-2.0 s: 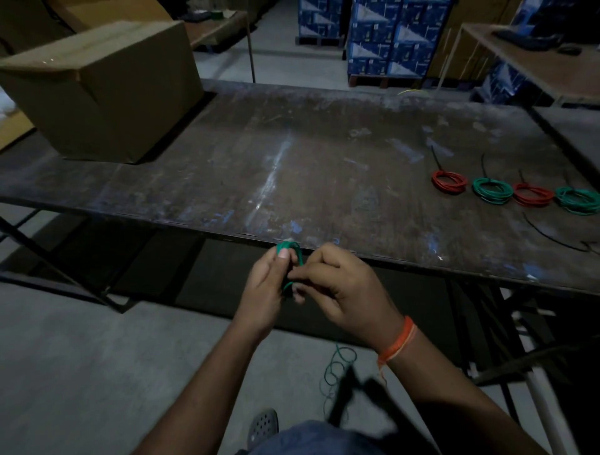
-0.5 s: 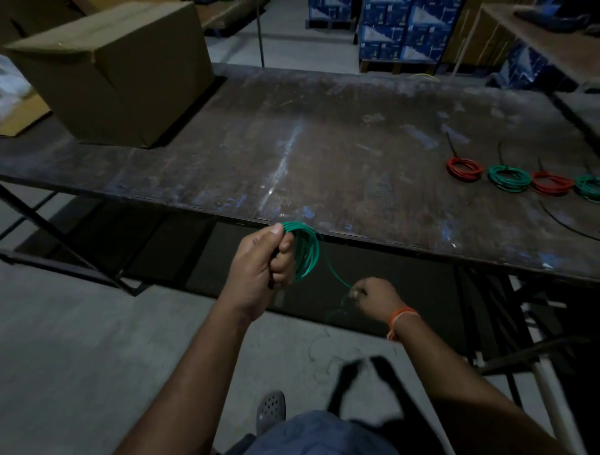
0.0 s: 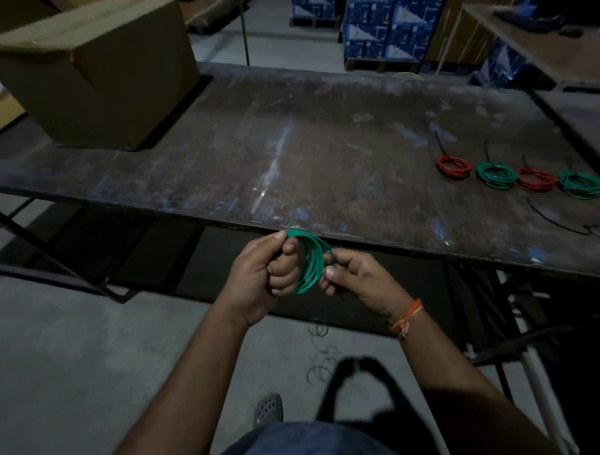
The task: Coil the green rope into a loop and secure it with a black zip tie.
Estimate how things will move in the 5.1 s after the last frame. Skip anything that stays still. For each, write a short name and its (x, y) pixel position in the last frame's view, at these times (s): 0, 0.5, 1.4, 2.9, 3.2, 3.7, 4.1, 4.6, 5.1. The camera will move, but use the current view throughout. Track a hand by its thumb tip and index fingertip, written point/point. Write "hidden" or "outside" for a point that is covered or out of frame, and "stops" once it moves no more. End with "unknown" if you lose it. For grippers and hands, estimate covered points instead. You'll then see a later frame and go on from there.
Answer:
green rope: (305, 261) (233, 220) (264, 220) (263, 197) (275, 202) (300, 207) (351, 186) (398, 192) (394, 195)
left hand: (286, 234)/(289, 251) (207, 203)/(225, 196) (243, 197)/(253, 215) (261, 187)/(269, 204) (264, 189)/(271, 207) (286, 183)/(292, 198) (341, 159)/(348, 176) (385, 166)/(394, 181) (380, 172)/(389, 179)
right hand: (323, 273)/(313, 265) (319, 280)/(312, 275) (276, 189)/(279, 204) (274, 190)/(272, 190) (286, 182)/(282, 181) (314, 168)/(311, 199) (368, 148)/(358, 184) (410, 152)/(403, 188) (407, 161)/(401, 192)

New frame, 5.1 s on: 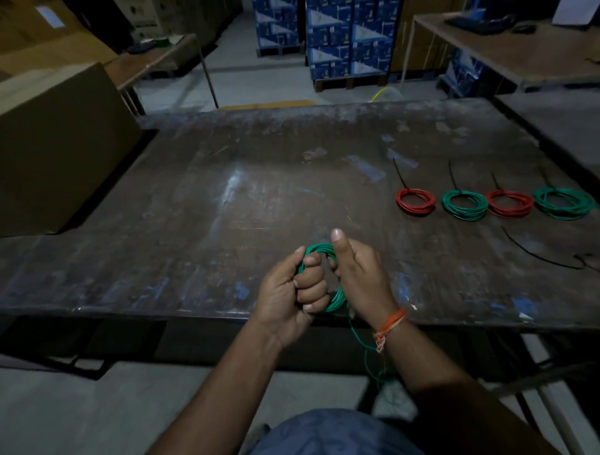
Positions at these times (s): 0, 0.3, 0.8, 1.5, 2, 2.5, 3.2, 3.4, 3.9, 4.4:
green rope: (324, 277) (226, 250) (179, 247) (219, 245) (282, 254) (248, 235) (245, 235) (247, 241) (239, 259) (237, 249)
left hand: (305, 248)/(310, 263) (203, 237)/(200, 243) (173, 229)/(186, 248) (202, 224)/(209, 244) (269, 229)/(276, 243) (223, 225)/(226, 229) (237, 223)/(250, 244) (237, 228)/(253, 241) (232, 238)/(236, 248) (216, 229)/(217, 238)
right hand: (336, 230)/(335, 269) (300, 288)/(307, 287) (184, 262)/(173, 257) (230, 219)/(224, 215) (299, 220)/(294, 250) (305, 272)/(306, 274) (256, 228)/(254, 228) (256, 215)/(252, 214) (250, 215)/(260, 249) (253, 246)/(258, 261)

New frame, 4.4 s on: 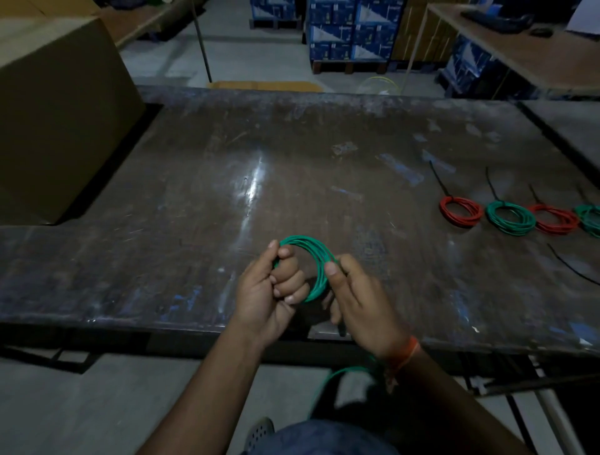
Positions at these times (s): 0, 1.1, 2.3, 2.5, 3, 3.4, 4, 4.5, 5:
green rope: (306, 267) (303, 276) (235, 256) (221, 249) (208, 228) (279, 254) (393, 234) (416, 219) (407, 214)
left hand: (279, 241)/(287, 255) (295, 258)/(303, 282) (196, 238)/(201, 250) (182, 230)/(191, 242) (203, 215)/(214, 235) (278, 246)/(290, 263) (404, 229)/(394, 245) (404, 199)/(400, 219) (389, 186)/(397, 203)
right hand: (327, 265)/(326, 280) (325, 294)/(330, 287) (281, 292)/(287, 302) (265, 311)/(277, 310) (208, 315)/(215, 339) (280, 264)/(276, 283) (425, 237)/(421, 234) (428, 197)/(421, 206) (420, 212)/(421, 217)

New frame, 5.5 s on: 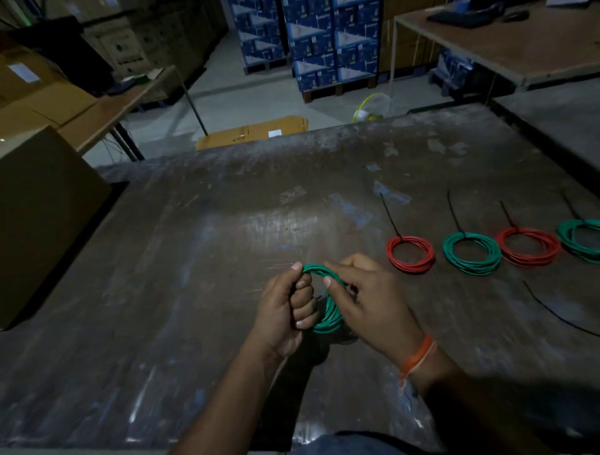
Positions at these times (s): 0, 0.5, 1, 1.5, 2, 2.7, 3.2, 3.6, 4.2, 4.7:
green rope: (321, 298) (327, 304) (345, 294) (413, 300) (452, 315) (452, 316) (452, 316) (448, 315) (451, 318) (451, 321)
black zip tie: (559, 317) (559, 317) (559, 317) (559, 317) (559, 317) (561, 320) (525, 302) (476, 309) (466, 320) (477, 310)
left hand: (298, 264)/(299, 286) (310, 271)/(313, 289) (328, 265)/(332, 280) (409, 266)/(408, 274) (452, 279)/(442, 291) (447, 277)/(441, 287) (448, 275)/(439, 288) (444, 276)/(441, 288) (450, 282)/(445, 296) (460, 286)/(444, 302)
right hand: (329, 276)/(321, 261) (341, 282)/(327, 276) (360, 264)/(343, 272) (447, 272)/(426, 280) (473, 289)/(464, 313) (563, 317)/(559, 304) (543, 295)/(537, 295) (478, 313)/(480, 312) (477, 319)/(477, 317) (493, 299)/(487, 292)

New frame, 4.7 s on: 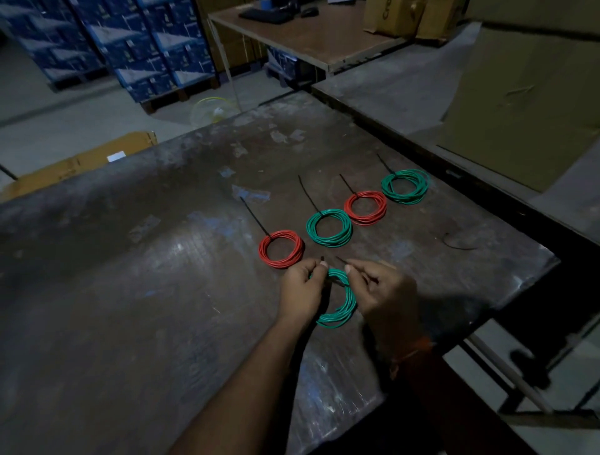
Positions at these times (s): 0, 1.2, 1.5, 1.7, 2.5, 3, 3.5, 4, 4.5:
green rope: (332, 297) (332, 301) (332, 301) (332, 301) (336, 302) (336, 298) (333, 289) (348, 284) (343, 288)
black zip tie: (345, 281) (336, 287) (333, 285) (335, 285) (330, 238) (324, 240) (310, 250) (321, 243) (316, 248)
left hand: (328, 263)/(322, 282) (329, 264)/(326, 284) (327, 265)/(326, 283) (329, 264)/(333, 281) (331, 266)/(329, 284) (330, 262)/(330, 283) (315, 253)/(317, 275) (328, 257)/(325, 269) (320, 269)/(316, 273)
right hand: (351, 266)/(346, 262) (335, 261)/(340, 270) (334, 263)/(334, 254) (335, 263)/(335, 265) (330, 198)/(331, 209) (320, 190)/(317, 195) (335, 241)/(336, 235) (357, 270)/(357, 268) (352, 274)/(356, 276)

